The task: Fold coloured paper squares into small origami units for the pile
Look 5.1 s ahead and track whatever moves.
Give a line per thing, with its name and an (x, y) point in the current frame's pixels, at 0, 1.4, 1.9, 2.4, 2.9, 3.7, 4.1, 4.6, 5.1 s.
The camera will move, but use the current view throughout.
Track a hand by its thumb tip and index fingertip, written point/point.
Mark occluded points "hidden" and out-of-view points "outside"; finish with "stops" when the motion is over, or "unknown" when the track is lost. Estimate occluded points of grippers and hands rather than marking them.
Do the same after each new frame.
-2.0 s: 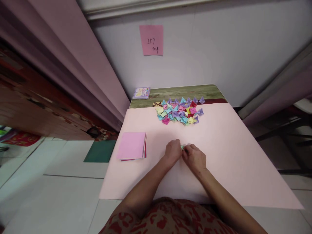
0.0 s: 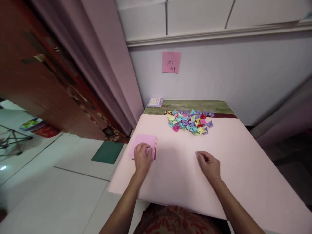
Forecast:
pink paper square: (145, 142) (144, 147) (144, 147) (162, 144) (186, 155) (187, 158) (185, 154) (183, 155) (188, 143)
left hand: (150, 149)/(151, 147) (154, 155)/(148, 151) (152, 154)/(148, 152) (165, 158)/(169, 156) (186, 171)/(187, 171) (181, 164)/(183, 161) (177, 157)/(175, 154) (175, 158)/(174, 151) (177, 148)/(171, 141)
right hand: (199, 154)/(198, 154) (202, 156)/(200, 156) (202, 157)/(200, 156) (200, 157)/(203, 149) (201, 162)/(193, 153) (197, 161)/(193, 156) (195, 157)/(198, 157) (189, 157)/(195, 149) (192, 147)/(194, 149)

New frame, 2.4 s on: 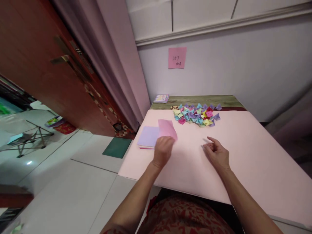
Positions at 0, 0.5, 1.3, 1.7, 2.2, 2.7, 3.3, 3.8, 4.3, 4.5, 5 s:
pink paper square: (167, 130) (192, 142) (193, 145) (191, 142) (189, 143) (193, 131) (193, 114) (193, 115) (192, 113) (193, 112) (197, 113)
left hand: (171, 143)/(175, 142) (192, 157)/(193, 158) (187, 152)/(189, 149) (182, 145)/(181, 142) (180, 146)/(179, 139) (183, 136)/(177, 129) (191, 115)/(191, 116) (195, 117)/(194, 120) (195, 116)/(196, 121) (197, 117)/(198, 119) (194, 114)/(195, 116)
right hand: (206, 145)/(209, 138) (207, 150)/(199, 141) (202, 149)/(199, 144) (200, 145)/(204, 145) (194, 146)/(201, 139) (197, 135)/(200, 138) (197, 120)/(200, 120) (199, 119)/(199, 119) (200, 121)/(200, 122) (201, 119)/(204, 121) (201, 119)/(201, 122)

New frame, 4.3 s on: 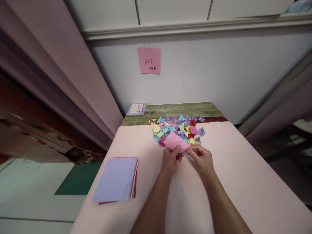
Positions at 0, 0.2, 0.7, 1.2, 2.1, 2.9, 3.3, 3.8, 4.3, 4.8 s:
pink paper square: (176, 142) (178, 142) (182, 144) (186, 145) (187, 145) (188, 146) (187, 144) (192, 144) (188, 144) (187, 146)
left hand: (181, 146)/(182, 149) (184, 146)/(185, 147) (179, 144)/(180, 142) (181, 144)/(180, 145) (186, 148)/(184, 148) (184, 146)/(183, 148) (183, 145)/(183, 146) (188, 148)/(187, 141) (187, 148)/(185, 144) (185, 148)/(186, 145)
right hand: (187, 151)/(188, 151) (189, 148)/(192, 149) (189, 149)/(189, 150) (189, 150)/(190, 150) (187, 151)/(193, 148) (185, 154)/(189, 152) (186, 152)/(187, 149) (191, 146)/(188, 146) (187, 150)/(187, 147) (195, 146)/(188, 143)

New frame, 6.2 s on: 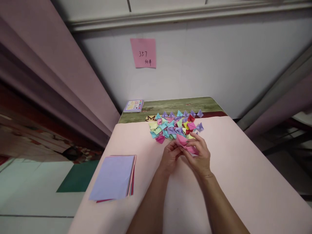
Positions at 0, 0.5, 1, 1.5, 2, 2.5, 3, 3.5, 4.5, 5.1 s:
pink paper square: (185, 144) (186, 144) (189, 149) (184, 144) (185, 145) (186, 145) (186, 145) (183, 141) (185, 141) (185, 142)
left hand: (184, 147)/(182, 144) (186, 147)/(184, 149) (187, 148)/(185, 151) (179, 142)/(179, 146) (179, 142)/(180, 147) (180, 143)/(181, 147) (179, 142)/(180, 147) (178, 141)/(179, 144) (182, 150)/(184, 144) (182, 151)/(185, 145)
right hand: (184, 148)/(187, 146) (185, 146)/(185, 145) (191, 141)/(189, 143) (202, 147)/(192, 145) (197, 145)/(190, 143) (196, 142)/(191, 144) (197, 142)/(191, 144) (186, 148)/(186, 145) stops

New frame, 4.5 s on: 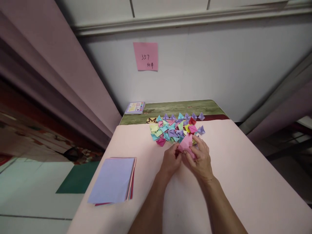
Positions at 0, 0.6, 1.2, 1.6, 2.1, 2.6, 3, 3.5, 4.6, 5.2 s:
pink paper square: (186, 144) (186, 145) (185, 148) (185, 148) (185, 149) (183, 145) (183, 147) (188, 152) (183, 145) (186, 148)
left hand: (183, 153)/(185, 147) (183, 154)/(186, 148) (181, 157)/(184, 145) (183, 157)/(185, 143) (182, 158)/(184, 147) (185, 154)/(187, 157) (190, 155)/(191, 159) (188, 151)/(187, 153) (185, 148)/(185, 144) (184, 147)/(183, 146)
right hand: (187, 151)/(186, 151) (186, 152)/(185, 152) (187, 157)/(185, 157) (187, 157)/(183, 153) (184, 159)/(181, 151) (183, 159)/(189, 138) (188, 151)/(187, 148) (189, 148)/(188, 148) (191, 147)/(191, 143) (190, 148)/(189, 149)

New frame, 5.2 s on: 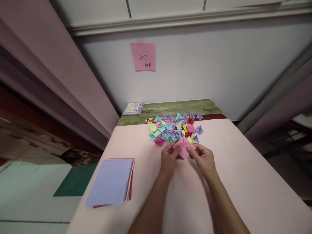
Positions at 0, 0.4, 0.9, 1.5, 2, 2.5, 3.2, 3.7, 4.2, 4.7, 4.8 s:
left hand: (182, 147)/(181, 146) (180, 147)/(178, 139) (179, 146)/(176, 139) (178, 147)/(178, 139) (179, 148)/(181, 144) (177, 147)/(178, 147) (182, 150)/(179, 143) (180, 148)/(178, 142) (179, 148)/(180, 149) (183, 150)/(178, 145) (183, 150)/(178, 144)
right hand: (188, 148)/(187, 149) (190, 147)/(190, 140) (190, 148)/(190, 145) (192, 148)/(190, 142) (193, 148)/(190, 144) (189, 151)/(186, 147) (187, 151)/(186, 144) (187, 151)/(185, 146) (187, 152)/(182, 150) (185, 151)/(187, 143) (185, 152)/(187, 143)

